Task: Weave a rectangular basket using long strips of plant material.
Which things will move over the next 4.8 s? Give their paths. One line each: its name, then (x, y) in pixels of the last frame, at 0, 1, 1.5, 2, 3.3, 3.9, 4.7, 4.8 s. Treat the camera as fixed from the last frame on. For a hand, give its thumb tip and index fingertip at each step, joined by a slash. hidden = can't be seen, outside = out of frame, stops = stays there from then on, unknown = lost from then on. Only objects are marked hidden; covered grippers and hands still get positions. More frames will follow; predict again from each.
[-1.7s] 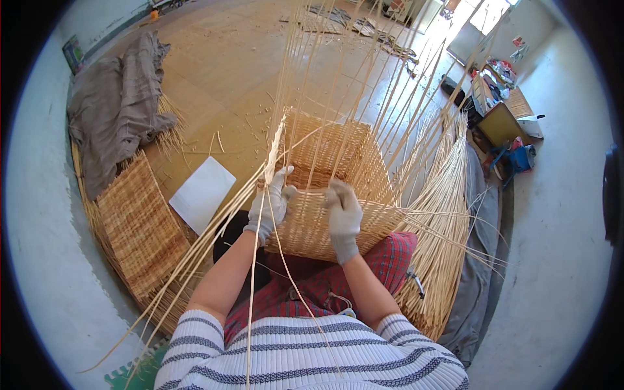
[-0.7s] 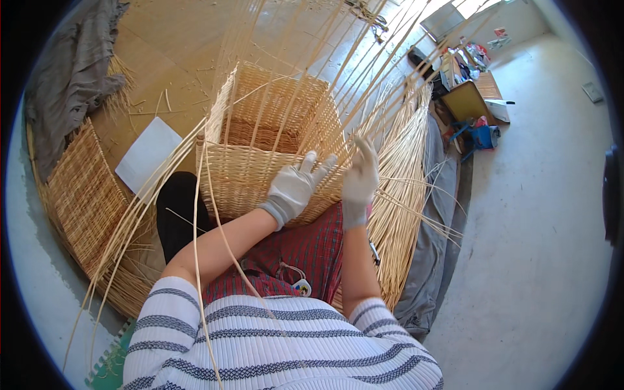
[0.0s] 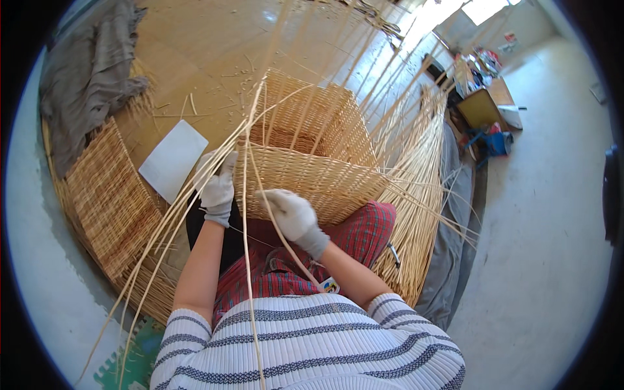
willow weaving strip: (248, 263) (248, 263) (248, 263) (248, 263) (283, 158) (328, 163) (372, 166) (378, 158)
left hand: (229, 162)/(222, 155) (247, 149)/(249, 140) (282, 175)/(296, 149) (310, 171)/(334, 154) (251, 177)/(253, 163) (263, 166)/(276, 146) (332, 180)/(353, 158) (337, 181)/(358, 161)
right hand: (269, 202)/(263, 189) (309, 145)/(311, 133) (348, 141)/(369, 120) (376, 181)/(390, 169) (303, 178)/(296, 172) (329, 176)/(329, 166) (376, 161)/(379, 146) (382, 147)/(394, 123)

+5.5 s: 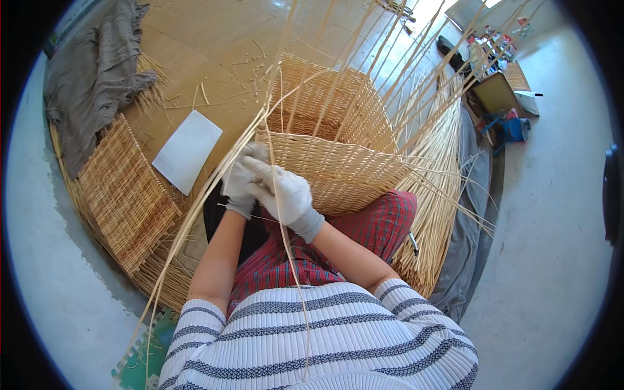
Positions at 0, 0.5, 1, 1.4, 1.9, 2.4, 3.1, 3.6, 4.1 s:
willow weaving strip: (210, 190) (210, 197) (243, 238) (315, 135) (323, 141) (341, 137) (374, 142) (354, 147) hidden
left hand: (261, 157)/(258, 155) (245, 149)/(243, 151) (259, 142)/(266, 123) (269, 139)/(266, 130) (271, 132)/(265, 128) (295, 163)/(314, 134) (335, 165)/(358, 144) (303, 161)/(307, 148) (255, 131)/(251, 131)
right hand: (259, 187)/(249, 166) (239, 191)/(234, 169) (272, 194)/(263, 180) (321, 132)/(318, 122) (330, 132)/(344, 112) (345, 121)/(349, 107) (389, 132)/(391, 122) (344, 163)/(350, 140) (277, 87)/(298, 81)

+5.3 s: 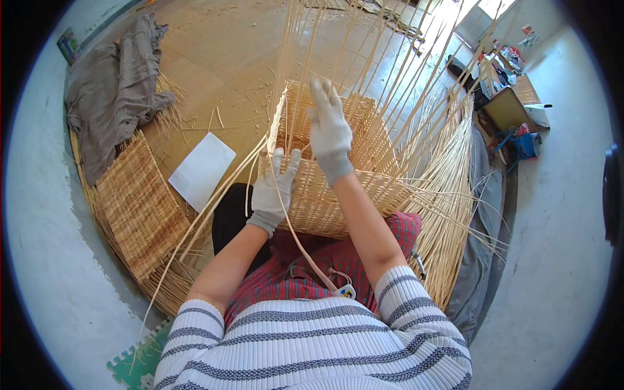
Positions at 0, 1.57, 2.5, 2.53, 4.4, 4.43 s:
rectangular wicker basket: (333, 164) (323, 158) (321, 161) (320, 159) (326, 161) (327, 161)
left hand: (290, 183)/(295, 153) (277, 158)/(261, 147) (308, 179)/(318, 156) (309, 179)/(320, 156) (288, 174)/(302, 148) (286, 174)/(303, 149)
right hand: (325, 112)/(332, 87) (311, 166)/(310, 162) (332, 151)/(328, 140) (333, 147)/(328, 135) (342, 125)/(346, 104) (347, 131)/(355, 105)

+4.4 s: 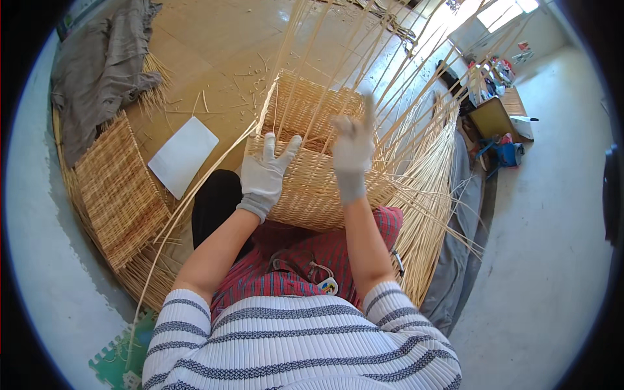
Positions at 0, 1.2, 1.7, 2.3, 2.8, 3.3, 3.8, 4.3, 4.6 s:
rectangular wicker basket: (317, 154) (320, 152) (321, 153) (316, 157) (308, 154) (302, 157) (307, 158) (307, 156) (314, 155)
long willow strip: (175, 219) (179, 189) (155, 198) (145, 198) (143, 200) (126, 218) (221, 5) stops
willow weaving strip: hidden (237, 210) (292, 147) (279, 79) (313, 137) (294, 127) (337, 155) (357, 179) hidden
left hand: (273, 164)/(293, 140) (247, 141)/(257, 129) (260, 144)/(259, 142) (261, 136)/(257, 139) (268, 134)/(263, 133) (266, 134)/(260, 134) (300, 168)/(313, 142) (302, 172)/(316, 153) (278, 217)/(274, 219)
right hand: (342, 126)/(352, 101) (230, 203)/(228, 190) (303, 153)/(306, 139) (287, 65)/(286, 59) (338, 180)/(337, 161) (303, 102)/(296, 108) (351, 148)/(349, 144) (382, 209)/(382, 195) (324, 295)/(315, 286)

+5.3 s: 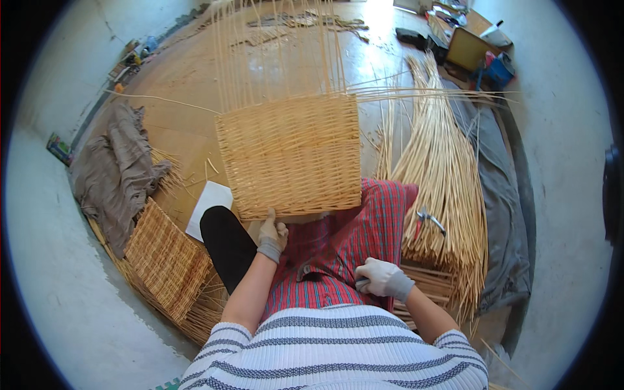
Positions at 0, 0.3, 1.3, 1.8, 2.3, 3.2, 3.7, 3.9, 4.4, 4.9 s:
rectangular wicker basket: (291, 156) (292, 155) (288, 157) (290, 157) (286, 152) (298, 148) (299, 148) (302, 149) (298, 149) (293, 178)
blue and white tape measure: (363, 285) (336, 252) (325, 227) (318, 198) (323, 226) (313, 232) (292, 237) (293, 236) (292, 236) hidden
red-handled pruning shears: (427, 221) (427, 221) (427, 221) (434, 233) (426, 227) (430, 219) (399, 208) (401, 212) (386, 232) (334, 206)
left hand: (269, 209)/(271, 212) (278, 216)/(281, 218) (329, 237)/(324, 228) (306, 177)/(318, 187) (312, 205)/(323, 211) (308, 210)/(317, 215) (281, 213)/(286, 213) (282, 213)/(281, 210) (281, 213)/(284, 214) (254, 214)/(255, 208)
right hand: (363, 288)/(359, 278) (340, 259)/(340, 247) (392, 194)/(394, 196) (417, 221)/(430, 210) (437, 223)/(437, 219) (422, 222)/(430, 211) (385, 220)/(389, 206) (386, 221)/(390, 207) (368, 240)/(385, 216) (333, 219)/(339, 190)

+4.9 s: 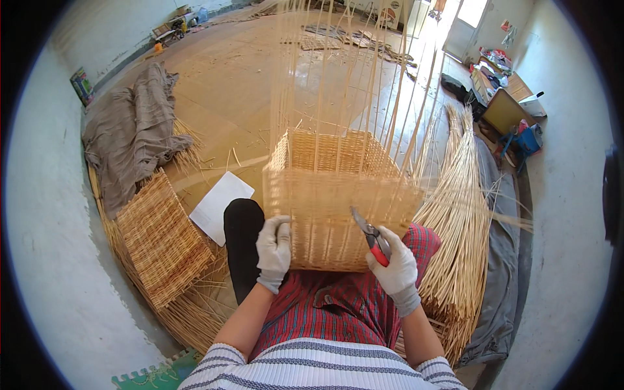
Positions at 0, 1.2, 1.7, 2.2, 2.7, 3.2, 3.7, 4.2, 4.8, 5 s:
red-handled pruning shears: (372, 239) (293, 209) (325, 270) (320, 215) (345, 259) (347, 226) (357, 184) (374, 184) (394, 171) (397, 170)
long willow strip: (210, 174) (238, 283) (220, 210) (213, 141) (304, 207) (401, 272) (475, 250) (472, 292) (489, 240) (485, 241)
left hand: (286, 226)/(288, 219) (273, 221)/(272, 212) (327, 207)/(331, 191) (288, 221)/(286, 223) (356, 225)/(356, 212) (343, 266)/(348, 262) (382, 219)/(386, 204) (390, 277)/(397, 268) (382, 202)/(380, 200) (366, 221)/(366, 219)
right hand: (371, 253)/(385, 226) (312, 227)/(303, 201) (327, 282)/(328, 255) (331, 232)/(336, 200) (340, 260)/(346, 234) (363, 240)/(364, 214) (377, 172)/(369, 166) (391, 168)/(386, 166) (419, 177)/(410, 156) (420, 169)/(408, 146)

